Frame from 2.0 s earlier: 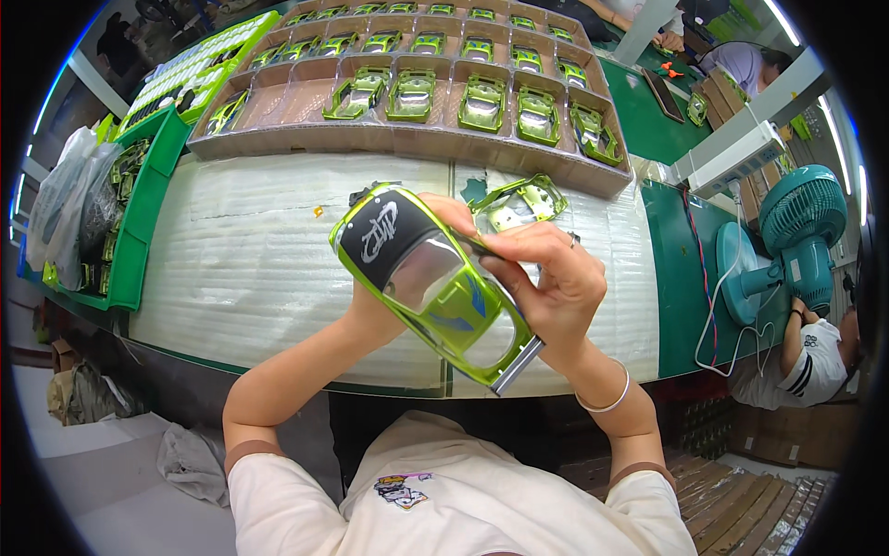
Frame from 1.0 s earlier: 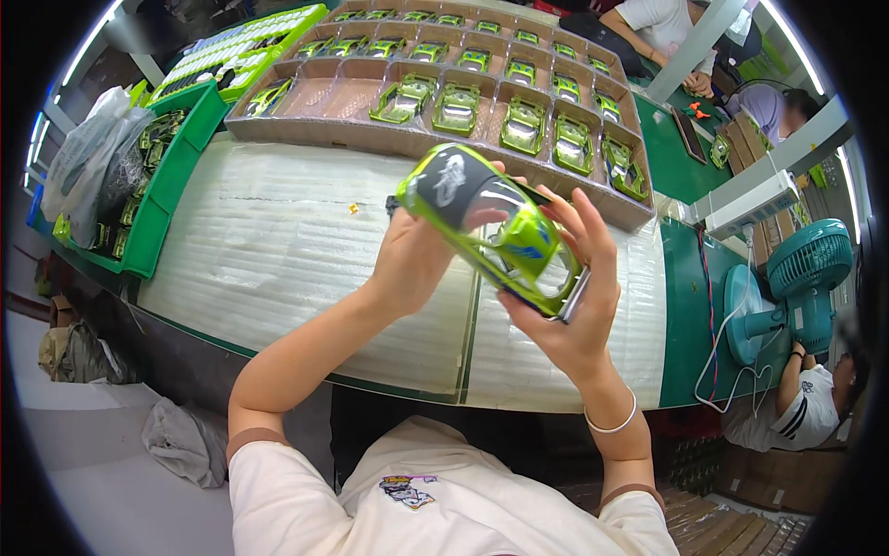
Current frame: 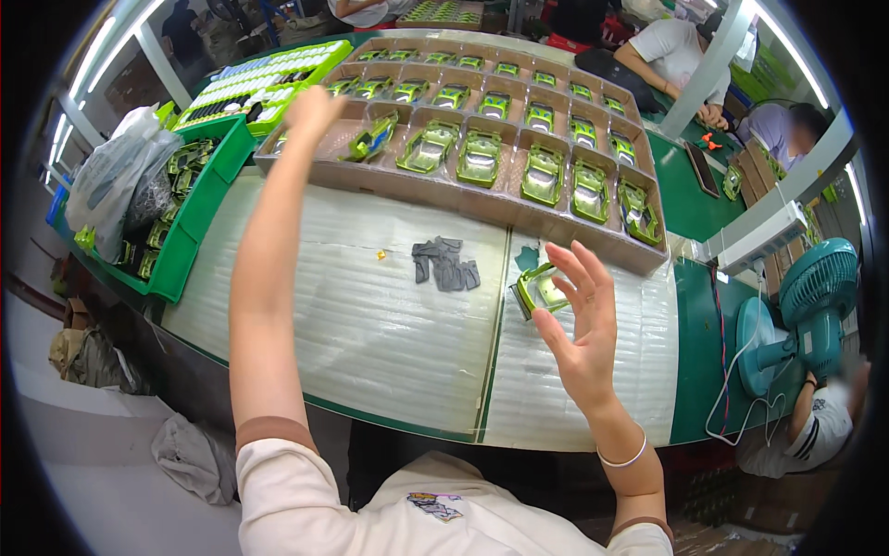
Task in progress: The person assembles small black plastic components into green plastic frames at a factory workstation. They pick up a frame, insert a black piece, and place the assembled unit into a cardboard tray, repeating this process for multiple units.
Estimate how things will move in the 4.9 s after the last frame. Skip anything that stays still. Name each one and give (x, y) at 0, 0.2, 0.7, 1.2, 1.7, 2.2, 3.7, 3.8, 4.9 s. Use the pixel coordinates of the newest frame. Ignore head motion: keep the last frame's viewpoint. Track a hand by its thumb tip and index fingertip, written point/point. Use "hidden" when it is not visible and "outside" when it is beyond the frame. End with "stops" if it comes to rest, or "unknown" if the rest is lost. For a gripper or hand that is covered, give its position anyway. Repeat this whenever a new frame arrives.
green toy car shell: (281, 142) (305, 130) (552, 255) (600, 259) (585, 269) (552, 317) (536, 334) (536, 333) (567, 354)
small black plastic piece: hidden hidden hidden hidden (456, 257) (543, 343) (542, 366) (541, 365) hidden
left hand: (350, 109)/(326, 107) (295, 143)/(274, 129) (500, 260)/(519, 247) (447, 280)/(428, 267) (443, 263)/(446, 250) (514, 334)/(529, 323) (495, 372)/(526, 361) (496, 375)/(526, 362) (522, 351)/(532, 276)
right hand: (535, 313)/(575, 244) (544, 305)/(578, 242) (575, 288)/(557, 248) (597, 273)/(627, 226) (551, 302)/(611, 235) (520, 362)/(572, 289) (520, 377)/(558, 310) (519, 377)/(557, 309) (553, 338)/(569, 312)

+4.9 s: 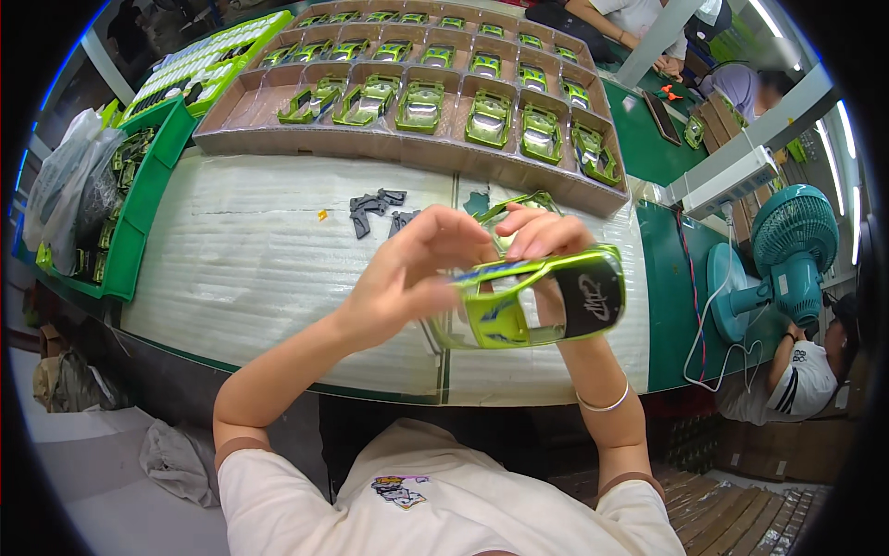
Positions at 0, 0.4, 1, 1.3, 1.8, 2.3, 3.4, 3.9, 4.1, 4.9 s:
green toy car shell: (525, 299) (529, 298) (483, 192) (581, 174) (613, 168) (494, 246) (467, 255) (474, 267) (460, 260) (405, 283)
small black plastic piece: hidden hidden hidden hidden hidden (454, 214) (466, 232) hidden hidden hidden
left hand: (470, 296)/(477, 216) (489, 347)/(505, 263) (466, 267)/(431, 176) (534, 220)/(560, 195) (510, 319)/(514, 307) (448, 230)/(436, 230) (448, 240)/(440, 232) (455, 239)/(475, 214) (445, 226)/(470, 199) (458, 254)/(454, 232)
right hand: (506, 282)/(522, 252) (486, 283)/(520, 261) (525, 229)/(530, 160) (599, 185)/(588, 153) (621, 180)/(641, 150) (470, 297)/(498, 204) (440, 304)/(480, 223) (446, 308)/(484, 234) (448, 290)/(490, 198) (462, 276)/(488, 236)

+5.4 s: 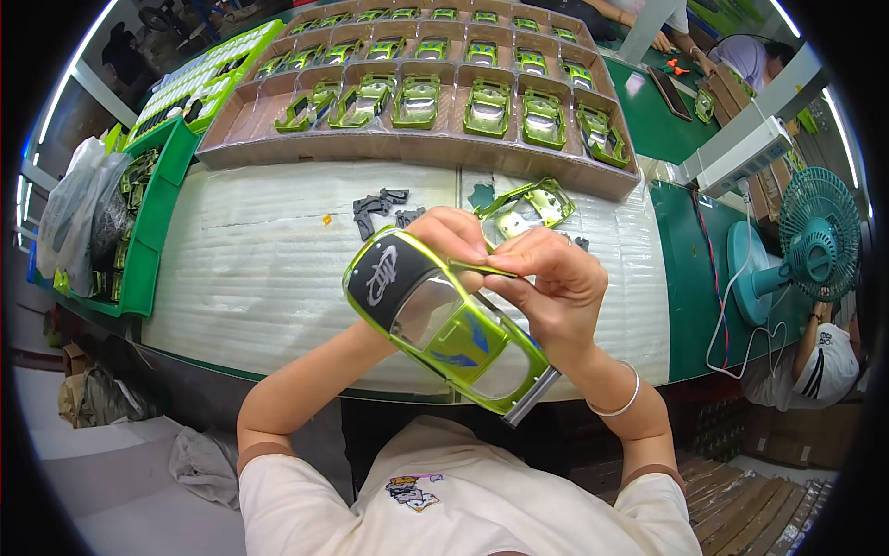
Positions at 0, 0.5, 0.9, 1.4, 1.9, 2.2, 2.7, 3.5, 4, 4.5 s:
green toy car shell: (447, 322) (419, 216) (244, 116) (266, 112) stops
green toy car shell: (272, 65) (272, 65) (272, 65) (278, 68) (298, 6) (525, 167) (635, 152) (553, 173) (504, 228) (511, 224)
small black plastic piece: hidden hidden hidden hidden hidden hidden hidden (544, 310) (494, 204) (496, 201)
left hand: (484, 292)/(480, 254) (435, 244)/(440, 163) (286, 79)/(242, 74) (273, 65)/(251, 70) (302, 25)/(279, 13) (496, 190)/(505, 182) (554, 291)/(558, 273) (528, 305)/(536, 294) (476, 217)/(475, 204) (474, 213)/(475, 200)
right hand: (479, 283)/(493, 266) (494, 243)/(502, 196) (481, 261)/(481, 214) (538, 258)/(542, 233) (557, 212)/(549, 178) (574, 200)/(536, 165) (658, 157)/(660, 135) (544, 205)/(582, 143) (474, 273)/(516, 192) (475, 271)/(516, 198)

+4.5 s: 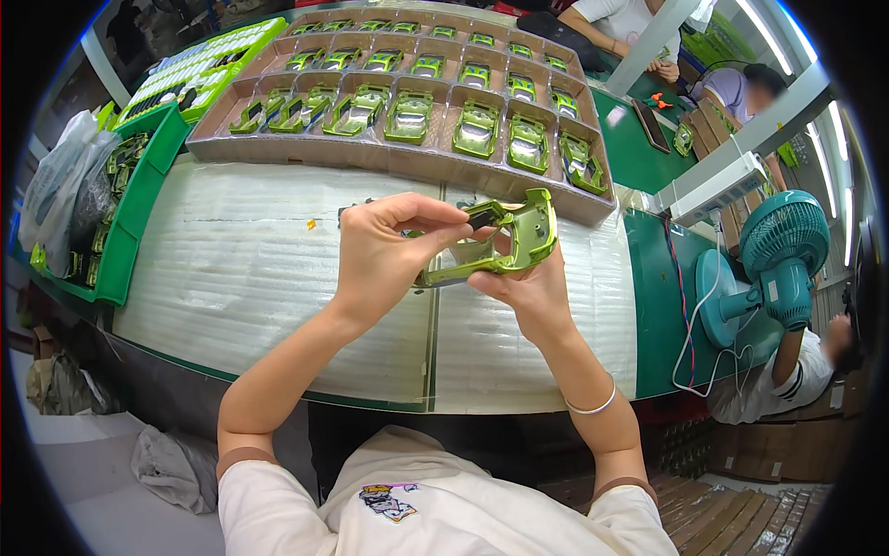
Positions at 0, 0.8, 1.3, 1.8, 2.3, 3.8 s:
green toy car shell: (493, 242) (483, 246) (476, 254) (462, 258) (418, 256) (445, 296)
left hand: (459, 229)/(461, 216) (462, 231)/(460, 218) (464, 230)/(460, 212) (466, 233)/(471, 213) (455, 239)/(449, 211) (480, 271)/(477, 243)
right hand: (457, 284)/(500, 218) (451, 287)/(498, 220) (442, 298)/(491, 229) (439, 311)/(484, 216) (465, 307)/(474, 266) (479, 264)/(498, 249)

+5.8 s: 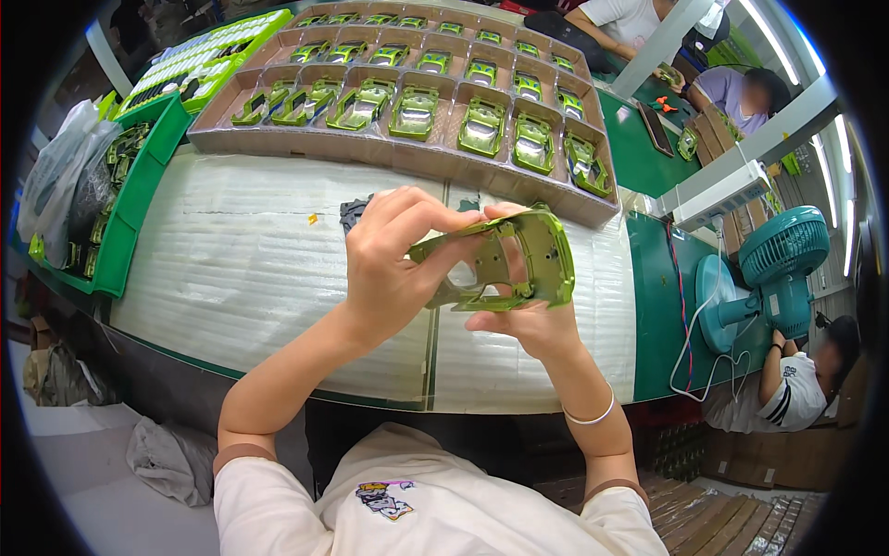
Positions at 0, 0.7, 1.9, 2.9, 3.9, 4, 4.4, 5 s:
green toy car shell: (497, 260) (520, 313) (556, 218) (517, 278) (543, 298) (544, 299) (530, 322) (555, 315)
small black plastic piece: hidden hidden (404, 227) (517, 306) hidden hidden hidden hidden
left hand: (473, 241)/(469, 224) (479, 277)/(476, 253) (405, 233)/(396, 223) (454, 309)/(490, 285) (486, 334)/(503, 253) (481, 337)/(505, 249) (496, 309)/(509, 236) (508, 356)/(527, 268)
right hand: (462, 332)/(492, 210) (469, 385)/(517, 266) (512, 245)/(572, 184) (484, 334)/(542, 252) (552, 271)/(541, 190) (552, 258)/(534, 189) (506, 312)/(521, 284) (515, 291)/(562, 263)

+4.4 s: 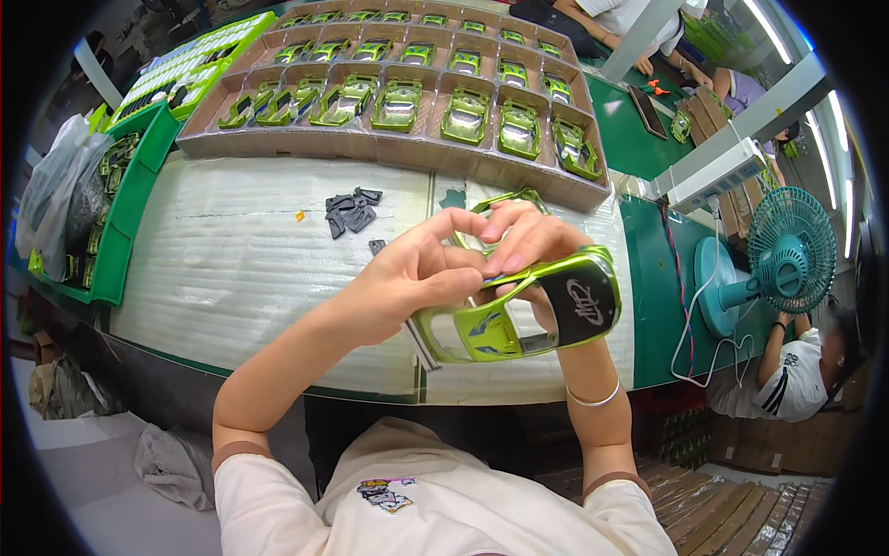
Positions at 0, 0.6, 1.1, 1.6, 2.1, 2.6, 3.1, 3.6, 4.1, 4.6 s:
green toy car shell: (514, 309) (539, 301) (538, 320) (533, 312) (534, 319) (531, 310) (524, 297) (498, 228) (501, 237) (502, 251)
left hand: (476, 297)/(491, 223) (494, 345)/(507, 253) (483, 346)/(507, 269) (485, 339)/(504, 264) (480, 343)/(506, 268) (477, 338)/(500, 260) (472, 346)/(494, 254) (468, 301)/(441, 188) (491, 292)/(462, 200) (438, 199)/(521, 272)
right hand: (489, 299)/(502, 270) (496, 278)/(543, 247) (486, 297)/(540, 271) (481, 298)/(537, 257) (480, 302)/(529, 274) unknown

